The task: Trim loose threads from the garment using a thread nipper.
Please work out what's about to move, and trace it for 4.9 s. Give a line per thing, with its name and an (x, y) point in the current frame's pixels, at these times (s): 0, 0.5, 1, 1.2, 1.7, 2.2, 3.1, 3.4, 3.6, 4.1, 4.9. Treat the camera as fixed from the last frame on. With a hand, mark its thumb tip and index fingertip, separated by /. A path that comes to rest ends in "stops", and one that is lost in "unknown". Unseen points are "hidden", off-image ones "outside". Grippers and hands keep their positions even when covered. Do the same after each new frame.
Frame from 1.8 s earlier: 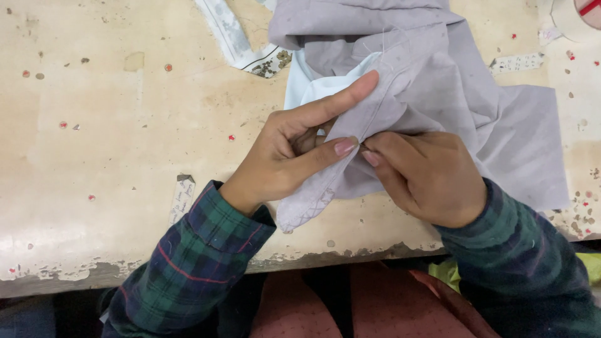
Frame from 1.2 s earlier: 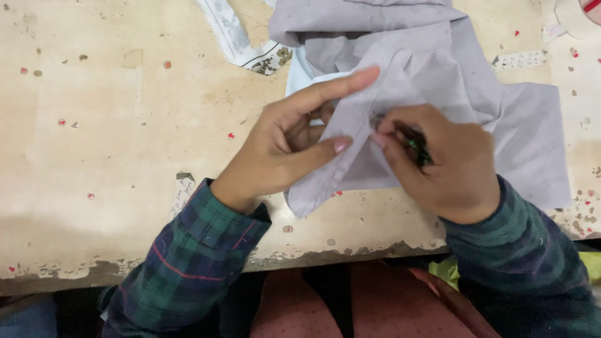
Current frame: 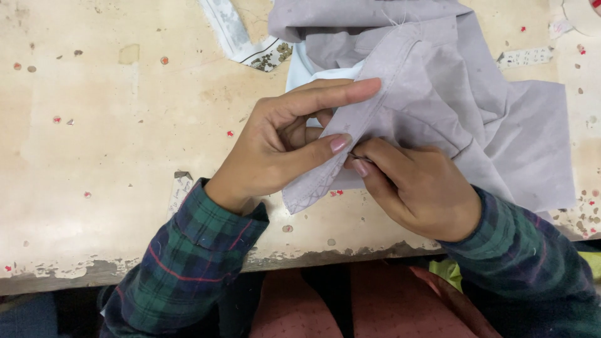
dark green thread nipper: (361, 158) (364, 159) (367, 159) (368, 159) (370, 157) (370, 158) (377, 166) (377, 164) (377, 164) (412, 151) (485, 124)
left hand: (349, 139)/(369, 90) (356, 149)/(375, 100) (351, 147)/(372, 97) (352, 148)/(373, 98) (352, 148)/(373, 98) (354, 150)/(375, 100) (356, 153)/(377, 102) (357, 154)/(377, 101) (357, 152)/(377, 101) stops
right hand: (363, 166)/(359, 161) (407, 135)/(391, 148) (370, 167)/(359, 160) (370, 167)/(357, 158) (373, 166)/(360, 160) (371, 165)/(358, 157) (377, 175)/(361, 164) (376, 173)/(361, 164) (374, 172)/(359, 163) (373, 192)/(359, 187) (447, 121)/(427, 124)

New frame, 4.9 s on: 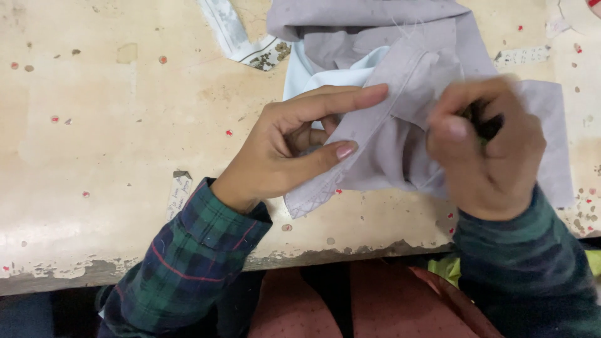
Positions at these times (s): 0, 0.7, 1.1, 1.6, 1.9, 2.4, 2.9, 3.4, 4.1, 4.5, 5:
gray garment with light blue lining: (427, 92) (434, 96) (433, 96) (434, 96) (433, 96) (433, 96) (433, 97) (430, 97) (435, 97) stops
dark green thread nipper: (483, 124) (380, 160) (375, 162) (383, 163) (401, 167) (387, 161) (387, 162) (468, 157) (390, 155) (389, 154) (443, 157)
left hand: (356, 147)/(374, 97) (355, 138)/(370, 104) (357, 140)/(373, 106) (362, 147)/(374, 108) (359, 147)/(373, 109) (359, 147)/(374, 109) (359, 148)/(374, 111) (362, 152)/(376, 117) (361, 148)/(376, 112) (361, 148)/(377, 112) (365, 153)/(382, 115)
right hand: (445, 121)/(425, 123) (378, 164)/(374, 165) (375, 167)/(372, 167) (378, 164)/(369, 166) (385, 162)/(374, 168) (381, 165)/(373, 165) (381, 165)/(370, 165) (492, 121)/(449, 133) (389, 162)/(382, 164) (389, 160)/(379, 161) (392, 151)/(408, 132)

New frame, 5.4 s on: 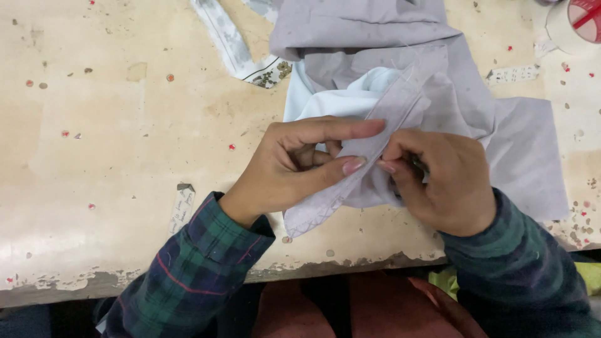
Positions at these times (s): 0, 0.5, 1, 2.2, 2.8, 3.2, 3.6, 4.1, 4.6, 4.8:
dark green thread nipper: (417, 166) (442, 168) (410, 172) (454, 164) (407, 193) (405, 179) (408, 181) (390, 177) (396, 174) (400, 171)
left hand: (359, 165)/(375, 130) (356, 160)/(369, 120) (360, 163)/(374, 124) (357, 158)/(372, 118) (359, 158)/(373, 121) (360, 158)/(373, 118) (359, 156)/(371, 117) (360, 156)/(372, 117) (359, 153)/(370, 112) (357, 154)/(368, 111)
right hand: (394, 157)/(393, 157) (388, 168)/(398, 151) (382, 158)/(386, 152) (421, 152)/(420, 151) (361, 176)/(366, 169) (375, 162)/(377, 166) (359, 172)/(369, 163) (377, 162)/(376, 164) (384, 182)/(373, 184) (383, 169)/(372, 167)

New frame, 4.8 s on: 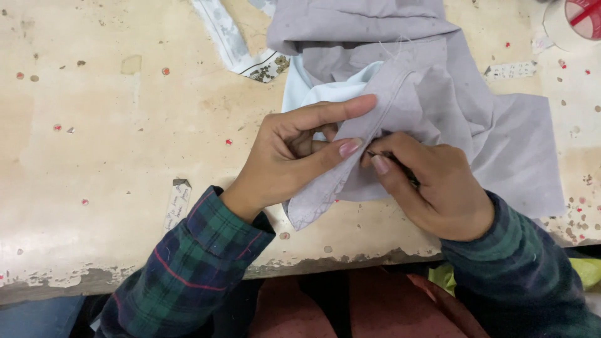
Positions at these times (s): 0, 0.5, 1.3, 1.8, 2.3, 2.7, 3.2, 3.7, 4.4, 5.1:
dark green thread nipper: (398, 165) (394, 160) (417, 160) (427, 155) (473, 124) (398, 178) (431, 128) (370, 182) (378, 171) (393, 154)
left hand: (355, 147)/(367, 104) (355, 148)/(366, 106) (357, 150)/(370, 108) (360, 152)/(372, 105) (358, 151)/(369, 107) (352, 163)/(363, 69) (339, 177)/(377, 118) (336, 178)/(373, 113) (332, 181)/(372, 118) (334, 183)/(375, 120)
right hand: (382, 163)/(370, 162) (381, 160)/(373, 160) (377, 152)/(389, 140) (390, 144)/(401, 130) (438, 115)/(439, 109) (366, 173)/(374, 164) (409, 129)/(397, 128) (362, 188)/(359, 186) (368, 175)/(362, 175) (382, 157)/(382, 165)

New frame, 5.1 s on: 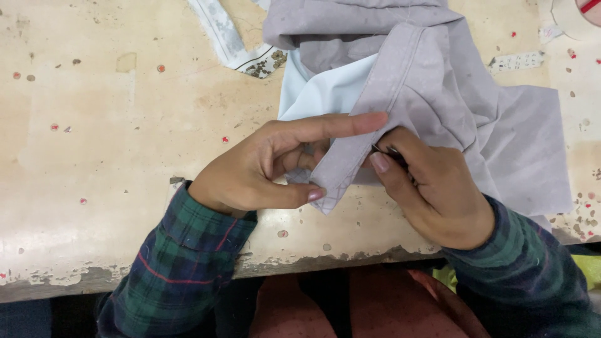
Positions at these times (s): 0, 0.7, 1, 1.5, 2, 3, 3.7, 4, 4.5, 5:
dark green thread nipper: (393, 156) (396, 155) (419, 152) (373, 184) (371, 185) (367, 184) (370, 173) (391, 163) (382, 166) (385, 163)
left hand: (330, 188)/(371, 122) (332, 191)/(377, 121) (338, 188)/(379, 120) (338, 188)/(377, 119) (339, 190)/(377, 119) (342, 191)/(381, 123) (352, 185)/(386, 117) (348, 183)/(382, 116) (346, 158)/(379, 117) (346, 157)/(379, 116)
right hand: (380, 160)/(381, 167) (382, 158)/(384, 168) (398, 151)/(385, 158) (363, 189)/(358, 186) (362, 192)/(355, 189) (362, 191)/(347, 180) (364, 179)/(370, 189) (379, 169)/(371, 175) (373, 170)/(364, 169) (375, 166)/(370, 169)

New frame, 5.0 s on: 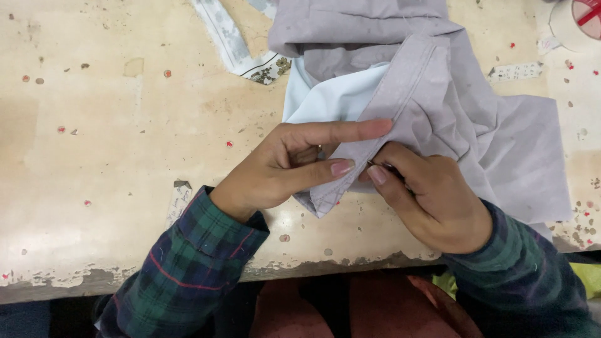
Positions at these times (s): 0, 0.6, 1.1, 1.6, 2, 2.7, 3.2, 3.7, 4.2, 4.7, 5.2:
gray garment with light blue lining: (430, 108) (425, 112) stops
dark green thread nipper: (388, 169) (388, 172) (395, 170) (395, 172) (390, 179) (379, 193) (378, 195) (377, 197) (378, 197) (379, 195) (414, 195)
left hand: (351, 164)/(383, 124) (352, 168)/(385, 128) (356, 172)/(386, 130) (358, 172)/(389, 130) (356, 177)/(383, 131) (353, 189)/(386, 138) (353, 186)/(385, 140) (353, 188)/(387, 140) (356, 188)/(389, 141) (358, 186)/(389, 138) (360, 184)/(387, 135)
right hand: (378, 173)/(372, 175) (379, 176)/(378, 183) (385, 174)/(384, 184) (385, 176)/(385, 182) (376, 217)/(364, 217) (370, 197)/(358, 200) (427, 189)/(410, 179) (373, 203)/(354, 194) (372, 202)/(356, 194) (372, 198)/(362, 196) (363, 193)/(378, 180)

